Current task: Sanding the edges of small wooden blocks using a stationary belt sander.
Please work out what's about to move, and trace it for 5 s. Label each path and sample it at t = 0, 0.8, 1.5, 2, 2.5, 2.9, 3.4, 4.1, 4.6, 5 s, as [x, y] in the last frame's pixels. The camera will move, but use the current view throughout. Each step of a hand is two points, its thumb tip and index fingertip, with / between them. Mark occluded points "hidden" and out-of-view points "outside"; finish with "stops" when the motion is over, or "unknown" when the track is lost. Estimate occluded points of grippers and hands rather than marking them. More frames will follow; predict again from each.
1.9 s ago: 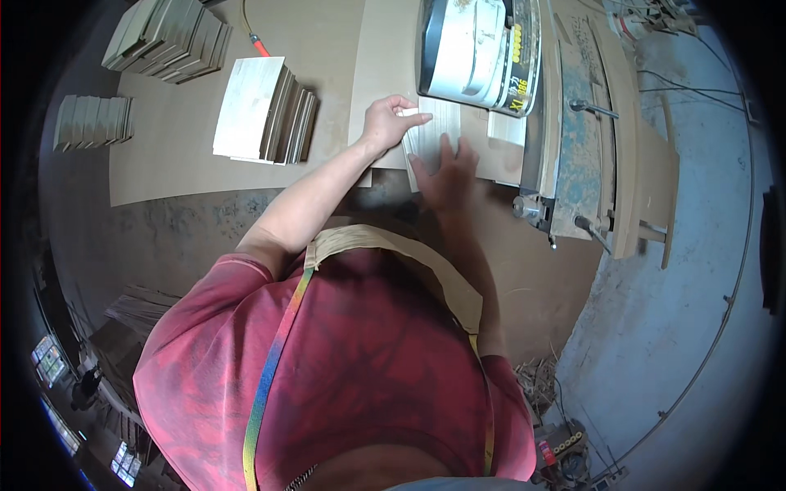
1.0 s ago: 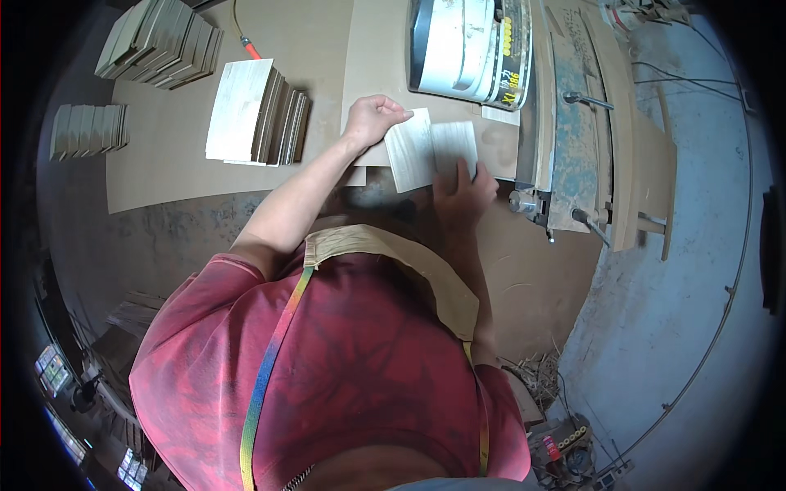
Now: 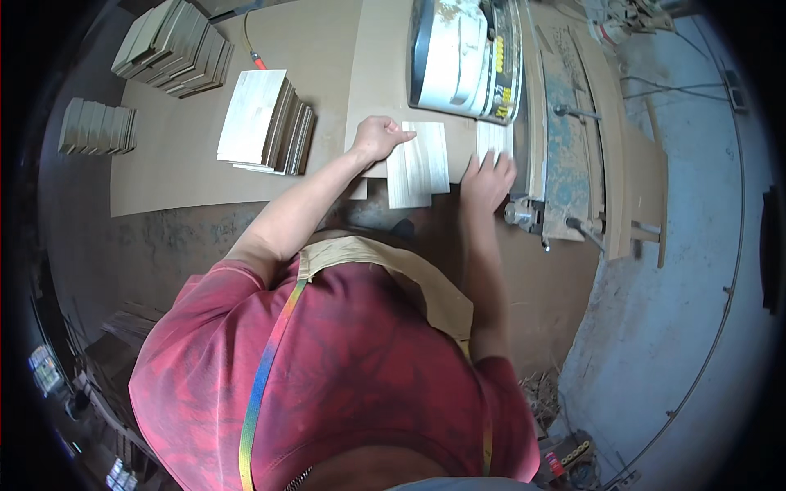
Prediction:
thin bunch of pale wooden boards: [416, 164] [418, 171] [493, 153] hidden hidden hidden hidden hidden hidden hidden
stack of pale wooden boards: [253, 118] [253, 118] [253, 118] [253, 118] [262, 111] [274, 102] [409, 156] [412, 153] [425, 153] [416, 152]
pale wooden board: hidden hidden hidden hidden hidden hidden hidden [459, 151] [490, 139] hidden
left hand: [411, 134]/[396, 140] [418, 134]/[406, 142] [442, 150]/[439, 158] [251, 193]/[260, 200] [267, 117]/[264, 124] [272, 118]/[268, 106] [399, 150]/[398, 118] [405, 135]/[406, 116] [409, 132]/[407, 117] [413, 131]/[408, 116]
right hand: [475, 147]/[494, 136] [468, 156]/[494, 145] [472, 165]/[493, 155] [359, 145]/[364, 136] [271, 127]/[288, 143] [295, 130]/[311, 115] [429, 171]/[439, 156] [443, 186]/[462, 168] [475, 144]/[489, 133] [425, 182]/[455, 153]

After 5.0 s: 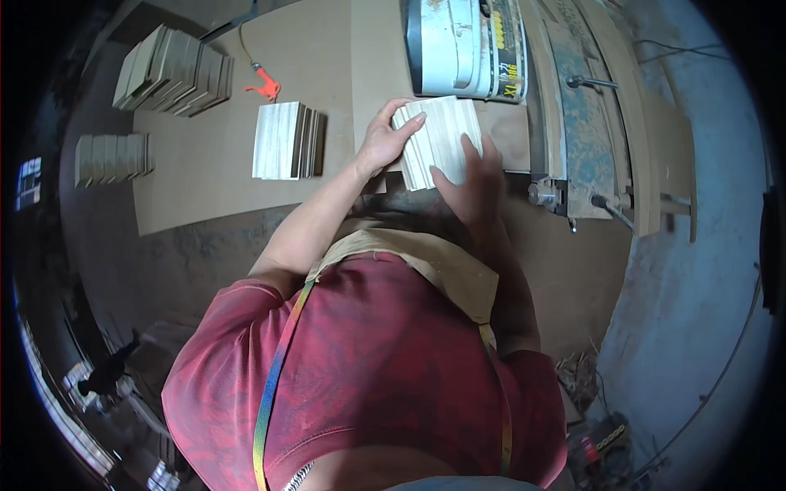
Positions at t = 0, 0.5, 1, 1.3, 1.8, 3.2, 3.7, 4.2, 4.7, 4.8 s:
pale wooden board: hidden hidden hidden hidden hidden hidden hidden hidden [507, 148] [511, 128]
left hand: [421, 120]/[415, 106] [419, 117]/[416, 106] [416, 114]/[416, 108] [404, 112]/[406, 103] [417, 120]/[415, 108] [419, 123]/[416, 113] [411, 114]/[412, 94] [416, 131]/[413, 109] stops
right hand: [440, 171]/[467, 139] [479, 123]/[502, 107] [471, 174]/[494, 150] [433, 167]/[452, 138] [484, 123]/[504, 108] [488, 130]/[507, 117] [421, 167]/[445, 138] [485, 127]/[508, 112] [487, 164]/[511, 148] [486, 139]/[508, 125]

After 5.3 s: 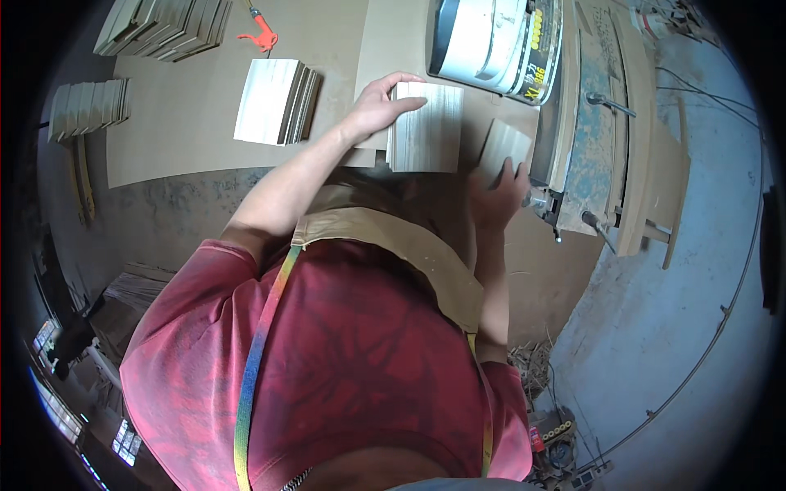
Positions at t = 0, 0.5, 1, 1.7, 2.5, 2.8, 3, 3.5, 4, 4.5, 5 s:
pale wooden board: hidden hidden hidden hidden [496, 169] [496, 162] [509, 149] hidden hidden hidden hidden
left hand: [420, 104]/[417, 88] [420, 97]/[418, 86] [423, 103]/[420, 89] [426, 100]/[417, 87] [414, 107]/[413, 88] [415, 101]/[409, 83] [415, 100]/[408, 83] [417, 106]/[415, 84] [420, 105]/[416, 86] [437, 111]/[429, 93] [425, 116]/[426, 91]
right hand: [475, 168]/[503, 152] [437, 156]/[470, 134] [450, 127]/[478, 110] [487, 144]/[512, 132] [472, 190]/[499, 176] [474, 187]/[497, 172] [483, 166]/[506, 154] [496, 138]/[513, 128] [497, 118]/[515, 107] [452, 132]/[479, 121] [498, 137]/[516, 128]

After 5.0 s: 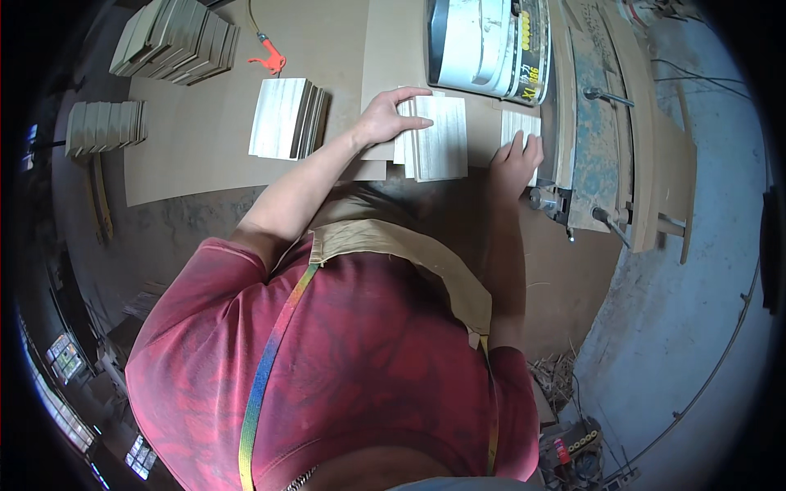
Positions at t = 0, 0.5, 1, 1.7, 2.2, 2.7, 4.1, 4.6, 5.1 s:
stack of pale wooden boards: [435, 137] [440, 132] [435, 119] [441, 113] [428, 138] [423, 134] [413, 130] [409, 134] [427, 145]
pale wooden board: hidden hidden hidden hidden hidden hidden [483, 151] [521, 125] hidden
left hand: [429, 125]/[429, 102] [432, 115]/[418, 83] [432, 100]/[410, 78] [438, 92]/[423, 76] [419, 114]/[437, 101] [425, 108]/[436, 107] [407, 101]/[425, 107] [399, 107]/[412, 112] [421, 114]/[433, 118]
right hand: [503, 142]/[520, 132] [443, 148]/[458, 133] [437, 139]/[453, 118] [445, 136]/[463, 103] [446, 151]/[437, 140] [421, 160]/[444, 144] [465, 168]/[490, 155] [477, 118]/[500, 109] [437, 180]/[462, 161]

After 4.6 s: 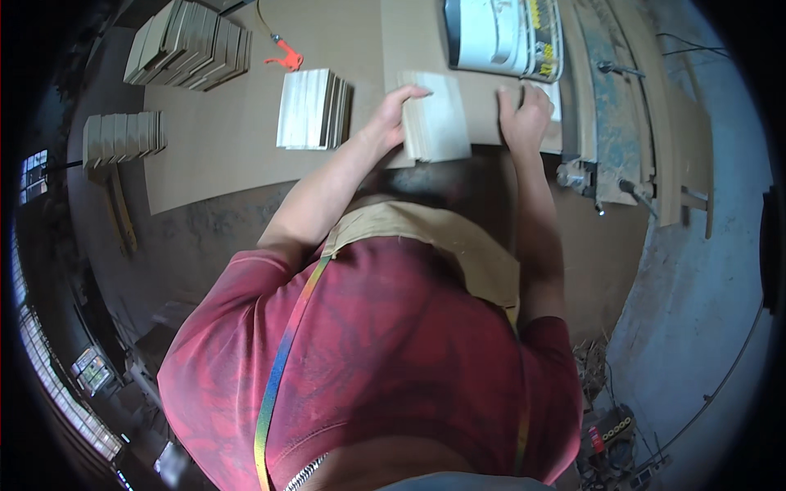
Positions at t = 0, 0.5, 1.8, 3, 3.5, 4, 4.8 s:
stack of pale wooden boards: [435, 118] [453, 126] [438, 126] [453, 119] [453, 114] [451, 122] [452, 125]
left hand: [423, 91]/[435, 96] [445, 96]/[456, 101] [430, 99]/[451, 105] [451, 99]/[467, 101] [454, 95]/[461, 102] [448, 95]/[463, 107] [444, 84]/[464, 104]
right hand: [498, 98]/[520, 88] [467, 160]/[489, 140] [517, 104]/[540, 96] [492, 143]/[517, 125] [476, 113]/[501, 96] [524, 106]/[538, 94] [520, 99]/[536, 89]

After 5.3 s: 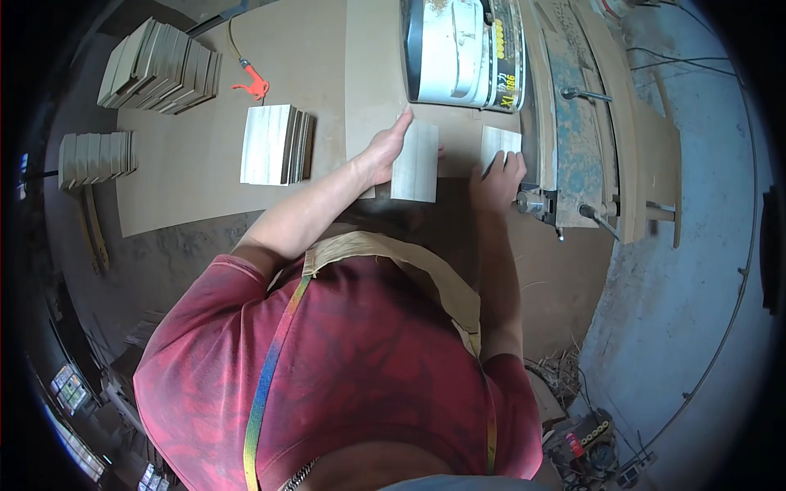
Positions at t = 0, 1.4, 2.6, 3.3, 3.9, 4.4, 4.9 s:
stack of pale wooden boards: [270, 144] [270, 144] [318, 134] [416, 145] stops
left hand: [410, 111]/[431, 138] [247, 127]/[251, 141] [297, 126]/[292, 96] [405, 127]/[401, 107] [403, 130]/[400, 108] [405, 124]/[401, 108] [404, 121]/[400, 105]
right hand: [475, 162]/[497, 149] [315, 149]/[324, 155] [340, 127]/[342, 122] [415, 169]/[431, 149] [484, 149]/[499, 139] [485, 150]/[493, 139] [435, 171]/[462, 149]

